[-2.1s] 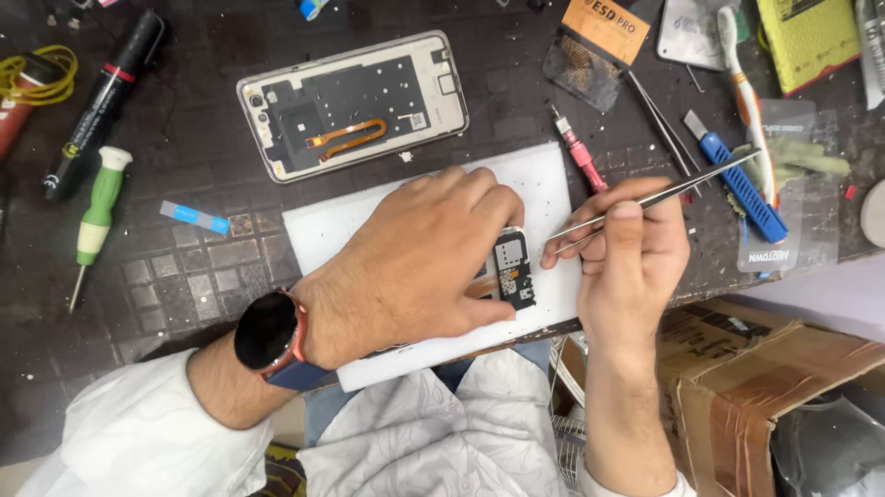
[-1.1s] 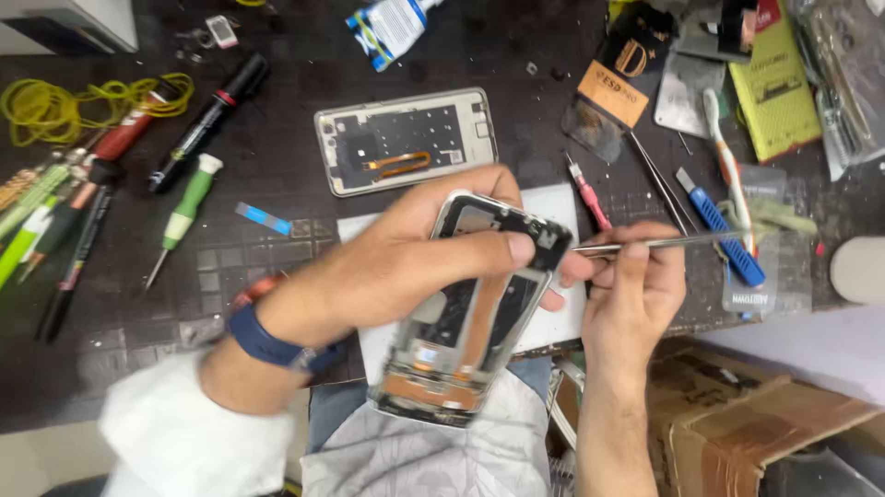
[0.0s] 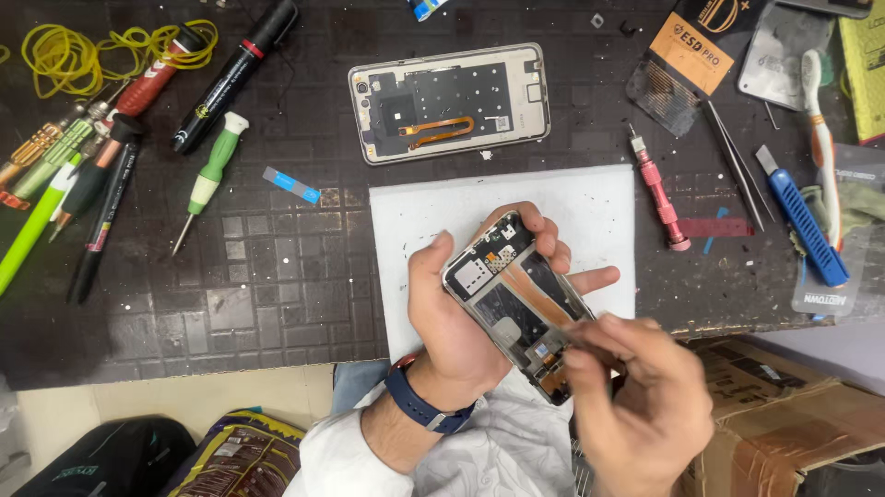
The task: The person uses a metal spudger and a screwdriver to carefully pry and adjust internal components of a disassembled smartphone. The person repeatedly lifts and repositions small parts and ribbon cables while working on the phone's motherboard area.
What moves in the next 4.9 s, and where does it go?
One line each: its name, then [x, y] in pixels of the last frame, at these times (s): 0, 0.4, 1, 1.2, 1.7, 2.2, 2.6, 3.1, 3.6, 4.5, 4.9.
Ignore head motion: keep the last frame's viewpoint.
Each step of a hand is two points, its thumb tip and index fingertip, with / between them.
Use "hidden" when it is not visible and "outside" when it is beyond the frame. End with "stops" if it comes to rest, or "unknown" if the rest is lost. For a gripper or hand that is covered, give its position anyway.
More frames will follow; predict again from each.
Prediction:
long flat metal tweezers (pry tool): [608, 359] [551, 341] [551, 340] [549, 342] [547, 343] [547, 342] [548, 341] [553, 346] [551, 345] [551, 346] [542, 340]
left hand: [445, 230]/[529, 230] [457, 248]/[533, 236] [456, 255]/[531, 237] [453, 252]/[527, 240] [455, 257]/[529, 242] [455, 257]/[525, 240] [454, 256]/[524, 251] [445, 258]/[516, 237] [445, 256]/[507, 247] [437, 244]/[515, 251] [439, 244]/[519, 255]
right hand: [575, 349]/[605, 325] [514, 337]/[528, 313] [509, 335]/[521, 313] [504, 336]/[516, 314] [503, 332]/[516, 317] [508, 335]/[518, 315] [509, 332]/[518, 313] [515, 336]/[529, 320] [511, 336]/[524, 320] [509, 334]/[521, 319] [506, 329]/[516, 314]

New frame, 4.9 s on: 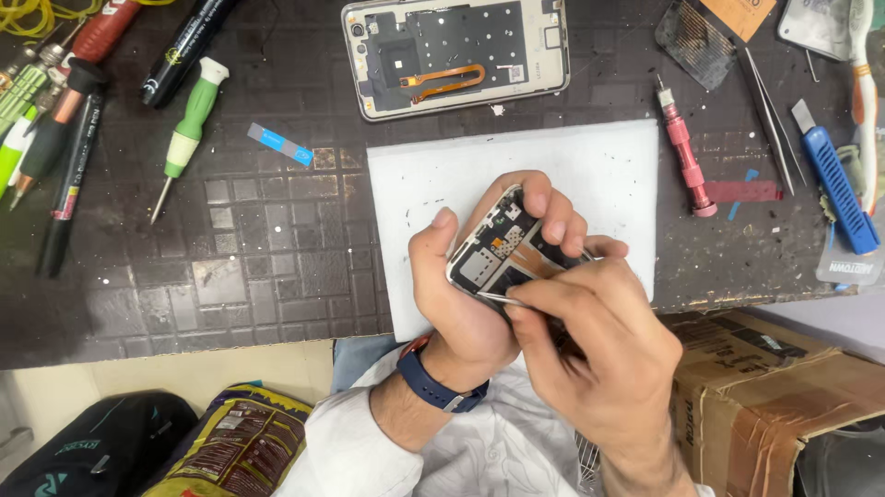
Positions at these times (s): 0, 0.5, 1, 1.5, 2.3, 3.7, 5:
opened smartphone with exposed circuitry: [532, 273] [540, 273] [540, 271] [559, 272] [566, 254] [562, 238] [559, 238]
long flat metal tweezers (pry tool): [556, 316] [552, 322] [627, 331] [664, 333] hidden [694, 319] [593, 343]
left hand: [444, 210]/[533, 222] [470, 231]/[539, 218] [447, 226]/[522, 210] [448, 228]/[533, 196] [458, 282]/[458, 190] [500, 303]/[485, 195] [490, 309]/[484, 197]
right hand: [516, 304]/[528, 287] [514, 299]/[527, 291] [610, 325]/[645, 326] [644, 308]/[658, 285] [657, 240]/[662, 204] [606, 326]/[644, 296] [531, 316]/[579, 310]

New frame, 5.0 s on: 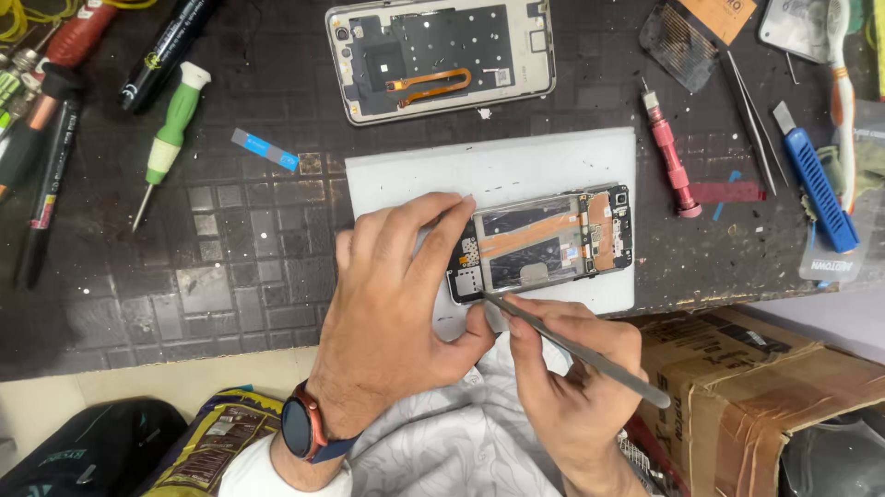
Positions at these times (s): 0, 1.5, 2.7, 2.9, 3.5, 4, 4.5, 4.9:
long flat metal tweezers (pry tool): [577, 349] [576, 337] [618, 388] [649, 403] [581, 407] [570, 364] [557, 355] [546, 352]
left hand: [474, 316]/[464, 204] [472, 314]/[464, 204] [472, 316]/[469, 213] [476, 317]/[471, 215] [482, 313]/[488, 224] [478, 313]/[484, 222] stops
right hand: [516, 322]/[562, 316] [504, 311]/[542, 312] [570, 343]/[598, 335] [590, 360]/[609, 358] [572, 461]/[588, 352] [529, 348]/[546, 335] [520, 336]/[537, 329] [518, 337]/[533, 334]

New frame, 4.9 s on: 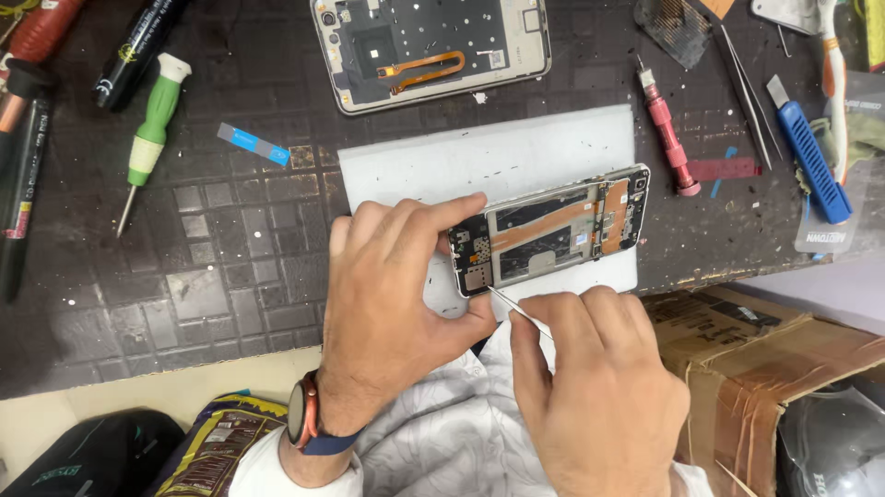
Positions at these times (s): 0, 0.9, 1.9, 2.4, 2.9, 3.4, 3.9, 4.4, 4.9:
opened smartphone with exposed circuitry: [548, 229] [548, 229] [551, 232] [550, 238] [547, 242] [541, 248] [545, 256] [552, 185] [504, 189]
long flat metal tweezers (pry tool): [550, 334] [550, 330] [746, 260] [676, 296] [644, 323] [630, 298] [622, 285] [658, 281] [635, 269]
left hand: [478, 294]/[478, 201] [479, 295]/[482, 198] [483, 300]/[479, 200] [484, 310]/[479, 206] [502, 321]/[479, 206] [501, 319]/[471, 225] [534, 261]/[491, 234] [502, 228]/[484, 193] [470, 233]/[446, 213]
right hand: [521, 320]/[536, 317] [507, 308]/[523, 295] [768, 308]/[757, 298] [668, 346]/[646, 311] [610, 325]/[629, 313] [607, 297]/[607, 283] [600, 280]/[594, 270] [656, 282]/[647, 267] [609, 275]/[591, 266]

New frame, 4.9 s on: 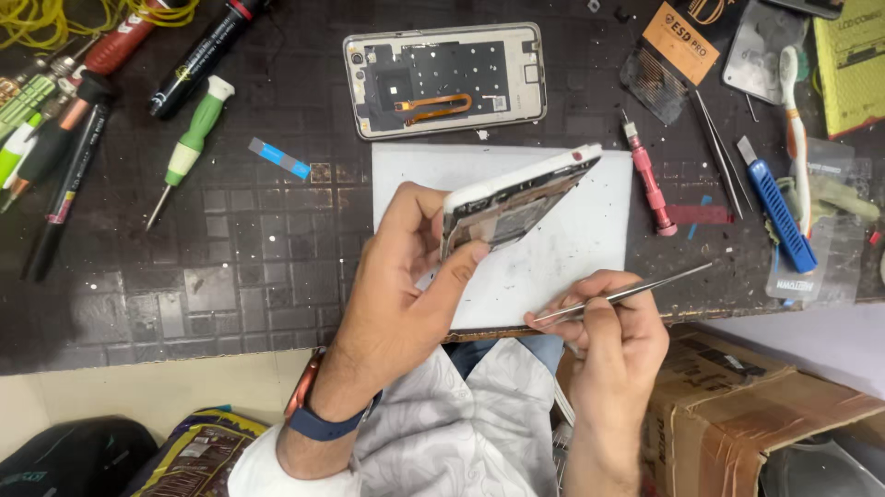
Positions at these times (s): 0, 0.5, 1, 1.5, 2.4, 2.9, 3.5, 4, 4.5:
opened smartphone with exposed circuitry: [509, 210] [501, 205] [521, 241] [536, 256] [506, 209] [481, 198] [494, 200] [505, 199] [511, 323]
long flat metal tweezers (pry tool): [622, 293] [660, 293] [654, 306] [644, 310] [687, 232] [675, 247] [648, 296] [651, 319] [623, 393]
left hand: [476, 247]/[456, 227] [483, 260]/[487, 241] [490, 271]/[471, 279] [485, 275]/[513, 229] [489, 254]/[477, 246] [485, 252]/[476, 196] [489, 252]/[479, 188] [496, 247]/[483, 194] [504, 354]/[487, 300]
right hand: [599, 297]/[582, 287] [620, 282]/[606, 268] [599, 281]/[600, 273] [576, 268]/[580, 261] [634, 244]/[632, 215] [635, 268]/[640, 243] [594, 286]/[625, 276] [584, 296]/[619, 287] [573, 391]/[593, 378]

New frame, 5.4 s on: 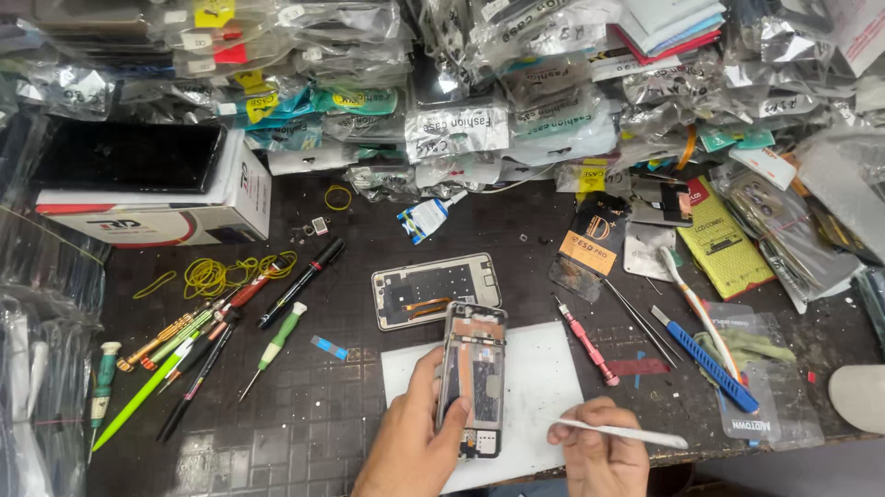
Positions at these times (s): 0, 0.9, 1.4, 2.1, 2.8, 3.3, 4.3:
opened smartphone with exposed circuitry: [473, 380] [496, 347] [504, 273] [508, 233] [512, 216] [518, 211] [516, 188]
long flat metal tweezers (pry tool): [619, 431] [588, 397] [545, 394] [527, 345] [515, 325] [517, 326] [532, 337]
left hand: [465, 401]/[446, 348] [477, 362]/[483, 328] [481, 283]/[492, 246] [490, 245]/[478, 214] [484, 237]/[478, 188] [486, 235]/[478, 188] [487, 245]/[500, 202]
right hand: [590, 428]/[586, 419] [611, 442]/[597, 382] [563, 386]/[563, 367] [501, 334]/[512, 326] [500, 320]/[507, 316] [485, 310]/[499, 301] [507, 311]/[522, 316]

